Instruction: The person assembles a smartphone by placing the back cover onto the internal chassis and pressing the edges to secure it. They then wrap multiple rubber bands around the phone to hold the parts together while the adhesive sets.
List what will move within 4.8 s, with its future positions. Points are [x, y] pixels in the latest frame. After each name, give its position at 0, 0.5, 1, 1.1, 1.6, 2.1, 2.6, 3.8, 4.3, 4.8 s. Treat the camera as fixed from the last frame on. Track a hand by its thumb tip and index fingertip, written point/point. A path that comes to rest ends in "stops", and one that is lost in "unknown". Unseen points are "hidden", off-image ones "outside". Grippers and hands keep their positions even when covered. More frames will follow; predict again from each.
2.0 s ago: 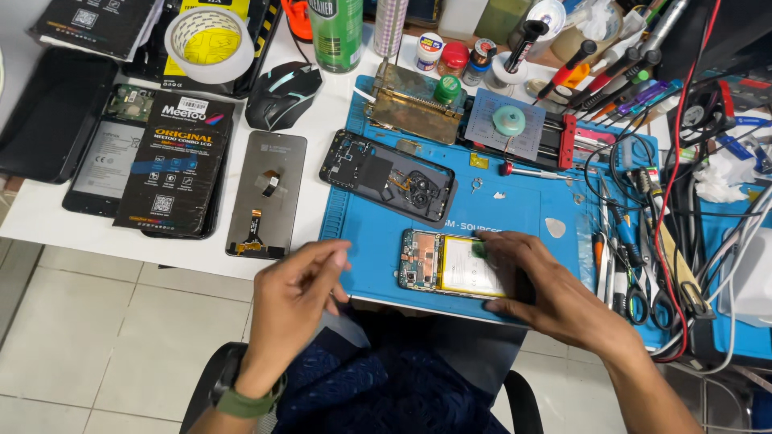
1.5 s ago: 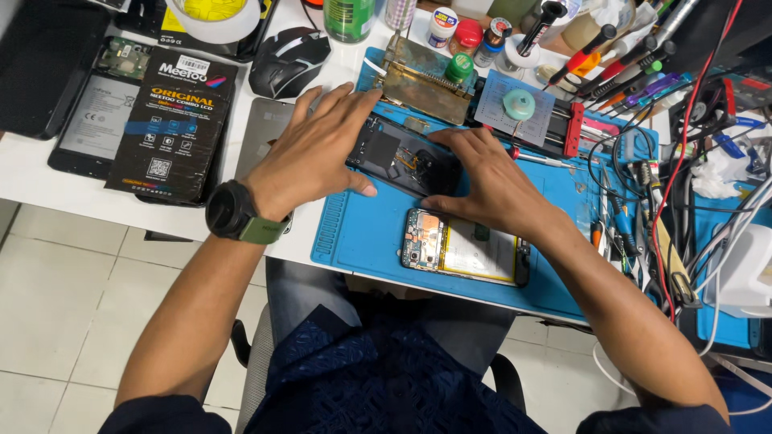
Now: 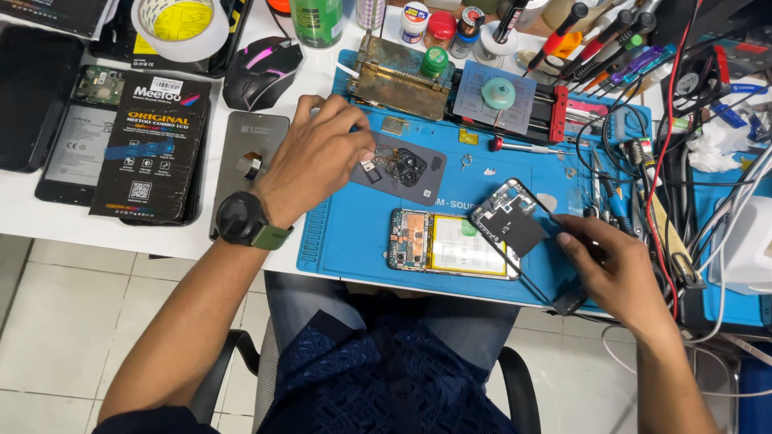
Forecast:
left hand: [367, 149]/[365, 154] [424, 201]/[419, 212] [441, 245]/[427, 268] [420, 234]/[420, 230] [422, 296]/[423, 276] [429, 296]/[430, 273] [431, 290]/[431, 265] [430, 299]/[431, 272] [437, 287]/[429, 264] [437, 290]/[432, 272]
right hand: [562, 240]/[554, 221] [523, 243]/[527, 217] [451, 259]/[453, 259] [453, 262]/[453, 263] [452, 264]/[451, 268] [452, 265]/[452, 270] [451, 265]/[452, 269] [441, 284]/[440, 266] [439, 290]/[436, 261] [444, 290]/[440, 261]

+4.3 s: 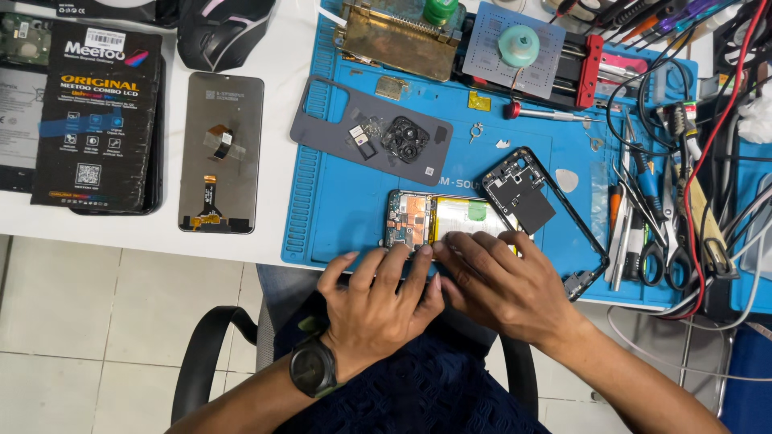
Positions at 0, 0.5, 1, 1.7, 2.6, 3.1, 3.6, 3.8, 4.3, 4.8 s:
smartphone chassis with exposed battery: [451, 224] [455, 228] [449, 228] [437, 224] [443, 228] [463, 236] [472, 245] [472, 243] [477, 220] [476, 264]
black phone housing frame: [544, 223] [544, 223] [544, 223] [544, 223] [544, 223] [544, 223] [538, 238] [537, 236] [558, 224] [519, 257]
small orange flex cable: hidden hidden hidden hidden hidden [460, 262] [474, 274] [483, 275] [497, 249] hidden
left hand: [436, 278]/[427, 252] [436, 282]/[431, 262] [402, 284]/[406, 267] [390, 281]/[391, 258] [391, 270]/[395, 259] [403, 269]/[419, 164] [419, 287]/[392, 185] [438, 285]/[355, 195] [481, 261]/[386, 150] [420, 229]/[418, 181]
right hand: [438, 280]/[435, 248] [444, 279]/[440, 249] [441, 278]/[431, 249] [448, 272]/[423, 246] [441, 276]/[419, 248] [561, 266]/[602, 200] [556, 260]/[580, 215] [576, 244]/[577, 242] [581, 239]/[588, 239] [541, 320]/[551, 287]

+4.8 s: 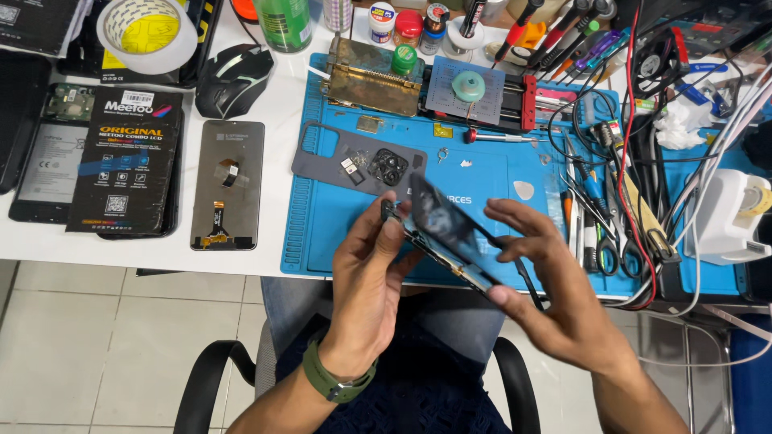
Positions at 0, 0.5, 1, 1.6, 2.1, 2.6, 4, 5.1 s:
smartphone chassis with exposed battery: [444, 256] [421, 240] [433, 250] [434, 243] stops
black phone housing frame: [473, 241] [432, 233] [437, 244] [437, 238] stops
left hand: [394, 227]/[393, 194] [384, 226]/[387, 198] [437, 268]/[373, 190] [434, 258]/[378, 192] [434, 257]/[377, 192] [436, 261]/[373, 190] [440, 262]/[381, 190] [439, 260]/[382, 188]
right hand: [496, 290]/[500, 261] [455, 287]/[433, 246] [454, 288]/[437, 240] [466, 287]/[435, 246] [465, 285]/[434, 241] [464, 281]/[436, 240] [475, 272]/[443, 237] [469, 282]/[440, 247]

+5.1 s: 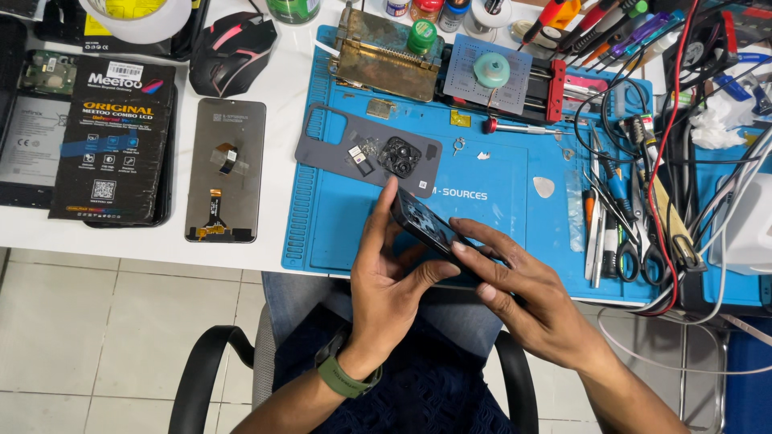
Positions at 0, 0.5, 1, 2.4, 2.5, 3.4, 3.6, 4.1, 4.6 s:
smartphone chassis with exposed battery: [444, 244] [442, 243] [451, 260] [473, 253] [476, 251] [500, 392] [485, 418] [467, 352] [470, 359]
black phone housing frame: [446, 237] [444, 238] [454, 254] [474, 249] [477, 247] [501, 390] [485, 415] [467, 346] [470, 356]
left hand: [453, 265]/[392, 181] [450, 265]/[390, 185] [423, 251]/[418, 227] [440, 247]/[454, 240] [448, 246]/[459, 238] [495, 405]/[499, 368] [483, 429]/[481, 400] [448, 359]/[451, 342] [467, 370]/[470, 359]
right hand: [485, 290]/[454, 249] [479, 298]/[450, 250] [480, 298]/[447, 260] [493, 272]/[498, 255] [494, 267]/[499, 252] [514, 407]/[510, 388] outside/[495, 420] [490, 363]/[488, 342] [476, 368]/[470, 352]

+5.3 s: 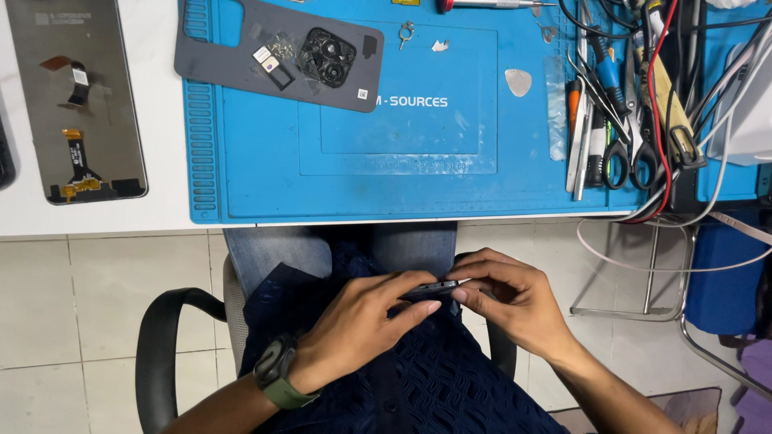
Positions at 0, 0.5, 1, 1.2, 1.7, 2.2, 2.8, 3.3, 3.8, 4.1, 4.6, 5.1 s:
smartphone chassis with exposed battery: [432, 292] [412, 282] [412, 296] [416, 313] [380, 358] [314, 271] [375, 212] [384, 212] [385, 217] [389, 217] [393, 226] [443, 343]
black phone housing frame: [434, 287] [415, 279] [416, 291] [420, 299] [380, 358] [319, 270] [379, 212] [388, 212] [389, 217] [393, 217] [397, 226] [447, 349]
small black cleaning brush: hidden hidden hidden hidden hidden hidden [492, 260] [468, 283] [579, 208] [482, 291] outside hidden
left hand: [436, 307]/[439, 280] [424, 288]/[412, 265] [429, 312]/[417, 291] [433, 337]/[428, 297] [397, 401]/[390, 328] [397, 277]/[319, 274] [419, 222]/[402, 204] [440, 231]/[407, 205] [449, 221]/[412, 224] [452, 222]/[418, 223] [459, 233]/[422, 232] [501, 385]/[482, 355]
right hand: [455, 294]/[446, 279] [443, 309]/[432, 286] [450, 314]/[434, 298] [458, 307]/[440, 294] [642, 209]/[624, 198] [636, 63]/[639, 53] [547, 266]/[568, 265] [520, 288]/[535, 290] [600, 221]/[633, 226] [526, 291]/[548, 287] outside [543, 369]/[536, 290]

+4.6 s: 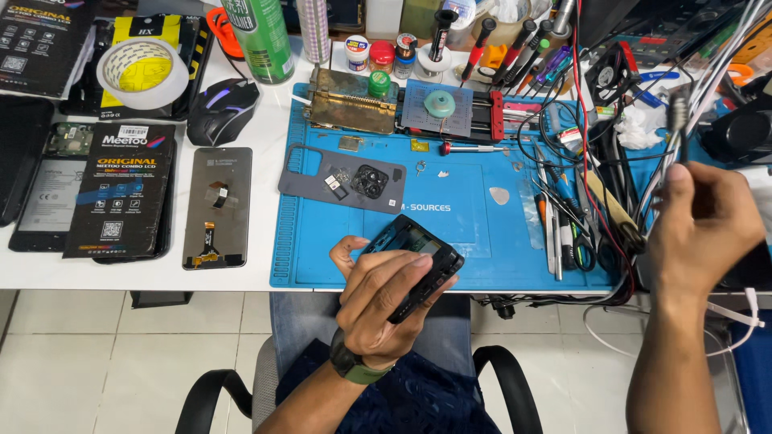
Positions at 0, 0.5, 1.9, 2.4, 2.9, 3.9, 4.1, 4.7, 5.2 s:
smartphone chassis with exposed battery: [410, 265] [438, 316] [425, 364] [416, 357] [431, 362] [402, 388] [402, 391] [407, 400] [420, 381]
black phone housing frame: [413, 265] [440, 320] [425, 362] [416, 356] [431, 359] [402, 382] [402, 385] [407, 397] [420, 379]
left hand: [452, 273]/[427, 264] [474, 345]/[459, 320] [420, 375]/[426, 342] [414, 365]/[423, 343] [422, 370]/[432, 351] [392, 385]/[380, 405] [395, 392]/[393, 403] [402, 408]/[396, 417] [418, 396]/[406, 389]
right hand: [681, 164]/[681, 174] [504, 345]/[495, 297] [449, 373]/[447, 365] [420, 366]/[422, 353] [429, 366]/[427, 351] [411, 392]/[409, 373] [410, 395]/[410, 382] [415, 406]/[409, 388] [436, 384]/[430, 370]

